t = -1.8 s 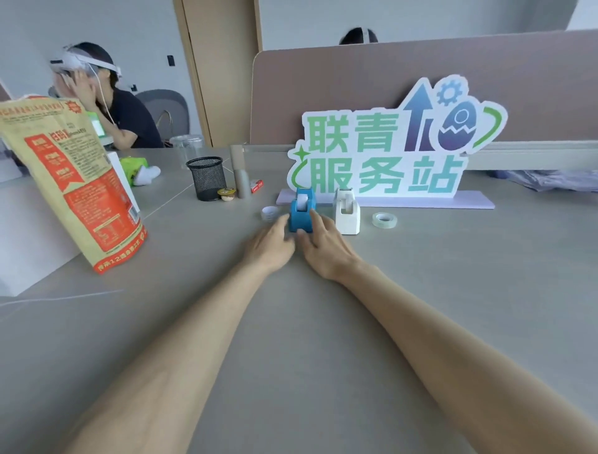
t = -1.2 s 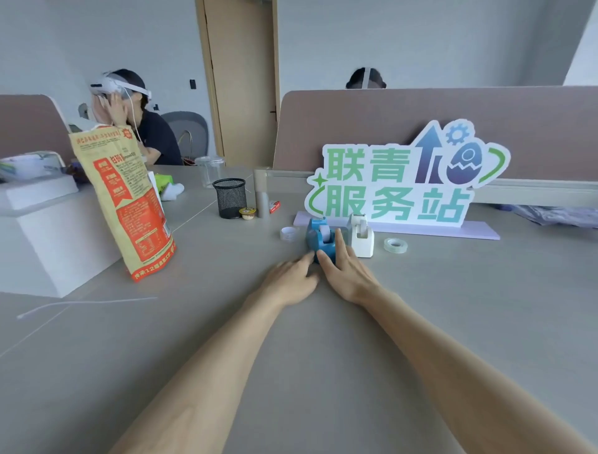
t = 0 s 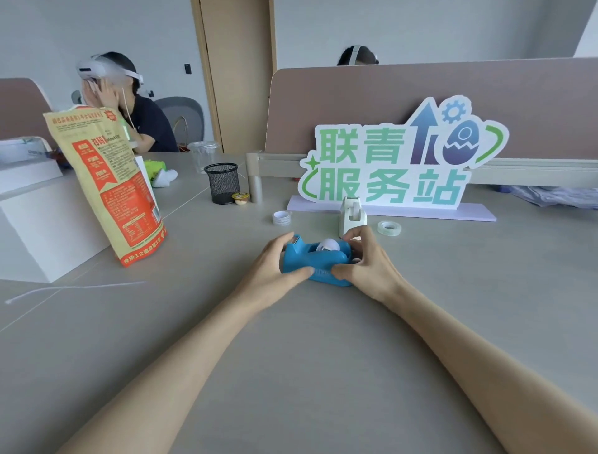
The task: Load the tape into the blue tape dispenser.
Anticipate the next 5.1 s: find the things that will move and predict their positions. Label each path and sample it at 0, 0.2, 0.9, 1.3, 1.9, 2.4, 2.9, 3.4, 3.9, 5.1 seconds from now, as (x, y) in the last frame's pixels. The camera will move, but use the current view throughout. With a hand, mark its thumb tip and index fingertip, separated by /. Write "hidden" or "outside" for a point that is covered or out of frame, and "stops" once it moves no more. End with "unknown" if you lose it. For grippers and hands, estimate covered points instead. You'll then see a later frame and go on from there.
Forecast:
blue tape dispenser: (318, 263) (317, 269) (318, 272) (319, 272) (326, 267) (341, 261) stops
nearly empty white tape roll: (328, 246) (327, 250) (324, 252) (324, 253) (352, 268) (371, 281) (369, 281) (367, 289) (366, 297) hidden
small white plastic spindle: hidden hidden hidden hidden (350, 267) (369, 279) (365, 278) (362, 285) (361, 291) (337, 286)
left hand: (311, 268)/(295, 231) (314, 270)/(298, 234) (299, 270)/(299, 241) (301, 270)/(299, 242) (311, 263)/(301, 236) (324, 255)/(329, 255) (363, 276)/(363, 270) (358, 281)/(358, 277) (357, 281)/(359, 281) (325, 252)/(319, 269)
right hand: (333, 269)/(344, 246) (343, 270)/(334, 249) (334, 247)/(324, 249) (350, 249)/(329, 251) (360, 259)/(355, 255) (381, 274)/(374, 266) (376, 275)/(368, 264) (364, 284)/(361, 280) (362, 286)/(363, 286) (354, 273)/(350, 261)

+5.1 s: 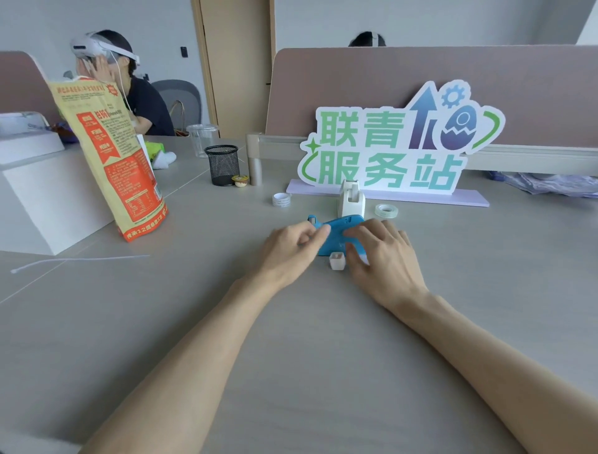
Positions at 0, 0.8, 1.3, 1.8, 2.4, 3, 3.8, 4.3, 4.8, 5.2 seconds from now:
clear tape roll with printed core: (281, 199) (290, 205) (278, 223) (324, 227) (335, 240) (335, 239) (345, 236) (343, 240) (342, 234) (346, 210)
small white plastic spindle: (337, 261) (337, 261) (337, 261) (340, 259) (349, 241) (341, 239) (344, 239) hidden hidden hidden
left hand: (325, 226)/(319, 244) (291, 209)/(286, 209) (288, 222)/(277, 233) (324, 226)/(320, 246) (331, 241)/(342, 239) (333, 239)/(334, 239) (319, 230)/(323, 252) (329, 235)/(330, 240) (317, 222)/(315, 230) (319, 200)/(316, 207)
right hand: (353, 248)/(349, 237) (342, 231)/(339, 227) (342, 247)/(340, 242) (343, 263)/(338, 257) (349, 249)/(344, 234) (351, 247)/(344, 243) (350, 245)/(344, 229) (351, 247)/(346, 229) (357, 241)/(346, 222) (369, 223)/(348, 195)

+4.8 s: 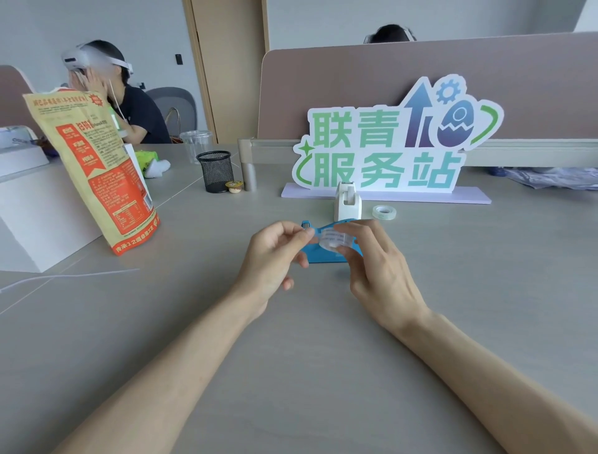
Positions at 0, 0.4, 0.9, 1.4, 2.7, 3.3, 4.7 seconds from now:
clear tape roll with printed core: (335, 241) (339, 215) (342, 215) (342, 222) (340, 224) stops
left hand: (309, 229)/(307, 238) (312, 205)/(308, 213) (322, 213)/(312, 206) (322, 218)/(315, 212) (317, 214)/(304, 203) (302, 214)/(285, 203) (287, 212)/(273, 200)
right hand: (352, 248)/(340, 228) (364, 227)/(341, 199) (361, 215)/(341, 201) (359, 223)/(341, 213) (346, 233)/(341, 216) stops

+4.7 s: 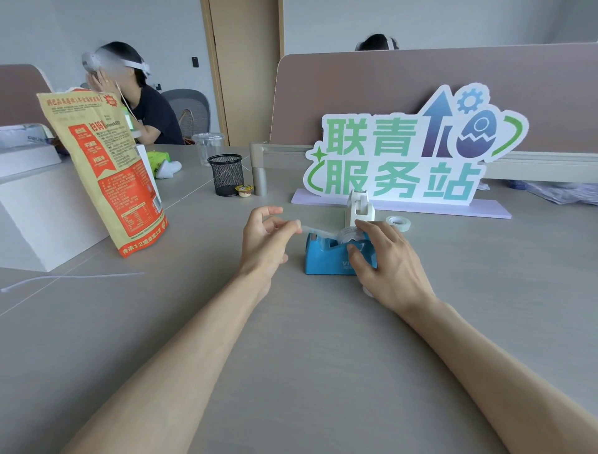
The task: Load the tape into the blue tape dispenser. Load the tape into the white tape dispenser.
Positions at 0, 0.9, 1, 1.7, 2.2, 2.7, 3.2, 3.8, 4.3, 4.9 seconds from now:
blue tape dispenser: (336, 256) (336, 257) (335, 256) (337, 255) (330, 255) (320, 256) (320, 233) (324, 208) stops
clear tape roll with printed core: (349, 235) (348, 236) (348, 235) (349, 236) (340, 238) (321, 248) (318, 223) (324, 199) stops
left hand: (298, 221)/(284, 208) (295, 241)/(298, 238) (298, 243)/(302, 241) (295, 254)/(301, 249) (297, 253)/(290, 257) (339, 287)/(318, 243) (334, 252)/(303, 243) (340, 223)/(309, 218) (292, 260)/(292, 245) (270, 248)/(272, 236)
right hand: (354, 247)/(357, 223) (353, 246)/(356, 222) (354, 246)/(357, 222) (350, 252)/(355, 218) (373, 254)/(361, 223) (364, 262)/(346, 252) (353, 290)/(347, 256) (341, 280)/(336, 265) (362, 278)/(351, 261) (295, 239)/(299, 229)

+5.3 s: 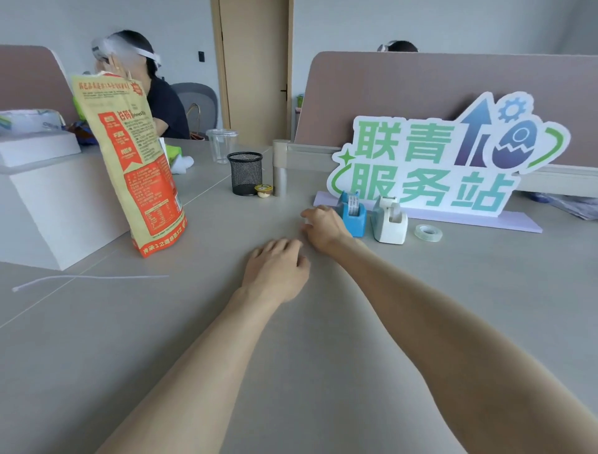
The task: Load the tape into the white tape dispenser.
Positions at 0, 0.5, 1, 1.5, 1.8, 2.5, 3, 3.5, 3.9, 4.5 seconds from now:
white tape dispenser: (390, 223) (390, 223) (392, 221) (446, 306) (450, 311) (448, 301) (507, 316) stops
nearly empty white tape roll: (307, 221) (318, 226) stops
thin whitish tape roll: (394, 212) (394, 212) (417, 239) (453, 281) (455, 284) (477, 279) (464, 310) (457, 333) stops
thick greenish clear tape roll: (428, 233) (428, 233) (428, 233) (428, 233) (428, 233) (428, 233) (428, 233) (428, 233) (428, 233) (458, 252)
small white plastic spindle: hidden hidden hidden hidden hidden (483, 282) (440, 332) (440, 332) (440, 332) hidden
left hand: (300, 254)/(298, 247) (339, 261)/(342, 255) (352, 259)/(361, 255) (371, 280)/(389, 255) (417, 302)/(405, 269) (410, 291)/(399, 260) (470, 353)/(446, 311) (436, 333)/(436, 301) (385, 257)/(388, 258) (450, 323)/(421, 305)
right hand: (307, 224)/(307, 218) (407, 244)/(408, 236) (390, 231)/(411, 233) (465, 324)/(451, 285) (461, 281)/(444, 267) (491, 271)/(493, 276) (474, 312)/(473, 304) (486, 322)/(467, 308) (465, 258)/(446, 240) (463, 250)/(472, 247)

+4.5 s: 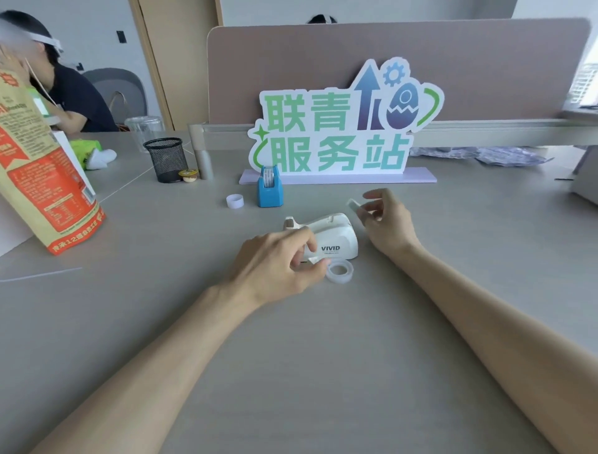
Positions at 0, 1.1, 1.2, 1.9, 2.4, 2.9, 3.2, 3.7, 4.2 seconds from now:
thick greenish clear tape roll: (356, 207) (333, 222) (332, 224) (329, 224) (331, 224) (332, 228) (332, 227) (332, 231) (335, 214)
small white plastic spindle: hidden (323, 223) (324, 225) (329, 223) (331, 225) (333, 228) (334, 227) (335, 232) (336, 211)
left hand: (326, 262)/(310, 253) (326, 230)/(317, 229) (327, 229)/(316, 230) (334, 225)/(327, 214) (331, 232)/(329, 225) (334, 230)/(326, 229) (335, 231)/(327, 228) (334, 234)/(330, 234) (328, 212)/(332, 194)
right hand: (353, 204)/(363, 200) (342, 228)/(334, 216) (341, 230)/(332, 218) (349, 227)/(335, 218) (346, 226)/(332, 217) (338, 235)/(335, 225) (339, 233)/(337, 222) (339, 235)/(338, 224) (360, 223)/(350, 207)

